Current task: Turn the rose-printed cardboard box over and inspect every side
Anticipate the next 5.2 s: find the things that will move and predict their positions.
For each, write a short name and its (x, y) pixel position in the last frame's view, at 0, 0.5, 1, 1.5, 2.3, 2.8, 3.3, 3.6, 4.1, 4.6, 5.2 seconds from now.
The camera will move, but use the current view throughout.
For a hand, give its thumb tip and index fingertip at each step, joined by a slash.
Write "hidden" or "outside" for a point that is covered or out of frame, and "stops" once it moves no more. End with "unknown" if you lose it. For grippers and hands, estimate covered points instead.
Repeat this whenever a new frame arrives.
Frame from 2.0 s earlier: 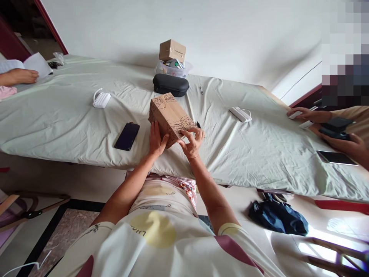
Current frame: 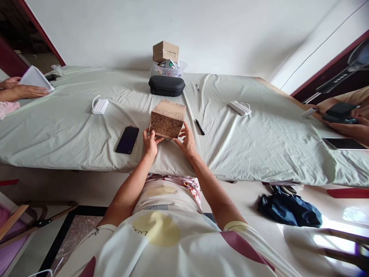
rose-printed cardboard box: (167, 120) (171, 119) (175, 120) (178, 121) (175, 127) (173, 123) (168, 124) (167, 124) (170, 123) (169, 122) (177, 117)
left hand: (154, 127)/(150, 128) (152, 127)/(153, 131) (155, 127)/(153, 135) (154, 128)/(152, 127) (165, 135)/(160, 126) (170, 140)/(174, 131) (172, 139)/(165, 126) (175, 142)/(171, 130) (168, 138)/(171, 132) (162, 135)/(163, 129) (163, 135)/(163, 130)
right hand: (172, 137)/(183, 121) (182, 131)/(192, 121) (197, 127)/(197, 123) (199, 126)/(200, 128) (201, 130)/(201, 124) (180, 136)/(176, 129) (183, 136)/(180, 133) (175, 140)/(171, 137) (193, 130)/(191, 127) (188, 130)/(185, 133) (195, 128)/(197, 126)

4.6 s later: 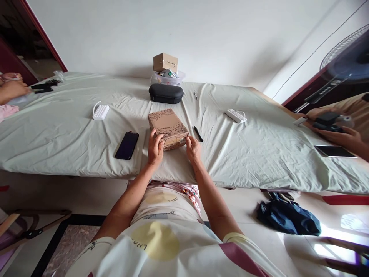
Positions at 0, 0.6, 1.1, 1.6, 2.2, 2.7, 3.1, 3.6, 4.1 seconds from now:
rose-printed cardboard box: (168, 129) (176, 124) (174, 125) (170, 124) (171, 123) (171, 127) (166, 128) (167, 126) (173, 125)
left hand: (161, 141)/(162, 135) (163, 141)/(162, 136) (161, 144)/(161, 144) (161, 145)/(161, 147) (164, 144)/(164, 146) (155, 145)/(152, 135) (156, 144)/(148, 132) (159, 142)/(150, 129) (161, 143)/(156, 133)
right hand: (187, 137)/(184, 139) (194, 135)/(195, 132) (179, 146)/(180, 146) (180, 142)/(181, 141) (184, 138)/(184, 140) (183, 140)/(182, 139) (173, 146)/(177, 144) (179, 144)/(181, 145) (188, 139)/(188, 140)

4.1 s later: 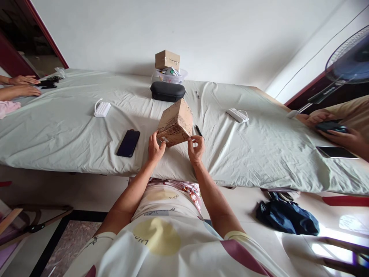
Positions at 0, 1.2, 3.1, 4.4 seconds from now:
right hand: (189, 138)/(190, 139) (171, 150)/(172, 150) (198, 137)/(202, 128) (190, 138)/(191, 129)

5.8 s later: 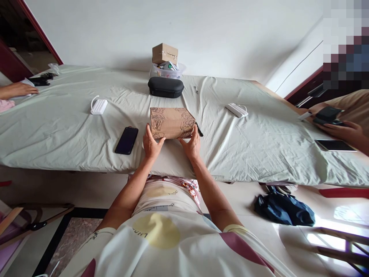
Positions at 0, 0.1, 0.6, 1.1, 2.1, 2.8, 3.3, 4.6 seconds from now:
left hand: (163, 138)/(147, 124) (165, 138)/(146, 124) (164, 138)/(146, 125) (159, 136)/(148, 127) (154, 134)/(149, 130) stops
right hand: (179, 137)/(193, 125) (177, 137)/(194, 124) (180, 137)/(190, 125) (185, 134)/(191, 126) (188, 134)/(188, 129) (188, 132)/(189, 127) (186, 132)/(187, 126) (200, 131)/(203, 131)

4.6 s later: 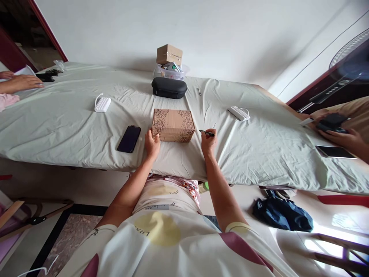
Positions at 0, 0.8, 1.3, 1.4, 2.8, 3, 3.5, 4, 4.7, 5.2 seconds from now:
black marker pen: (207, 133) (192, 144) (200, 144) (201, 144) (199, 138) (197, 141) stops
black smartphone: (129, 138) (129, 138) (129, 138) (129, 138) (131, 137) (133, 138) (162, 138) (180, 141) (176, 145) (144, 131)
left hand: (156, 135)/(153, 130) (155, 135)/(151, 129) (155, 134)/(152, 129) (155, 134)/(152, 129) (137, 142)/(123, 139) (138, 145)/(125, 139) (169, 151)/(155, 139) (185, 155)/(170, 139) (183, 159)/(168, 141) (150, 143)/(134, 131)
right hand: (202, 132)/(205, 132) (187, 144)/(184, 141) (194, 141)/(192, 139) (196, 141)/(193, 138) (197, 140)/(198, 134) (202, 139)/(202, 134) (179, 161)/(176, 149) (181, 164)/(177, 153) (174, 167)/(176, 167) (175, 165)/(172, 159)

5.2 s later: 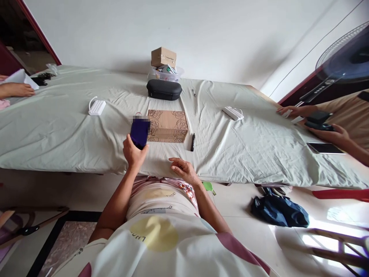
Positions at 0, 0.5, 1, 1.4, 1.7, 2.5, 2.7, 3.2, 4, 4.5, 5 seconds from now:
black smartphone: (140, 133) (126, 139) (125, 141) stops
left hand: (146, 145)/(129, 133) (132, 146)/(119, 141) (148, 123)/(152, 128) (148, 130)/(152, 127) (150, 138)/(151, 130) (152, 135)/(151, 130) (157, 132)/(152, 126) (154, 135)/(153, 129) (156, 135)/(152, 128) (155, 135)/(152, 126) (152, 137)/(151, 130)
right hand: (171, 166)/(168, 160) (193, 130)/(190, 128) (189, 126)/(186, 119) (189, 130)/(193, 119) (191, 130)/(194, 121) (191, 132)/(190, 125) (187, 132)/(188, 126) (188, 131)/(189, 127) (188, 131)/(187, 134) (185, 132)/(187, 129) (189, 131)/(187, 133)

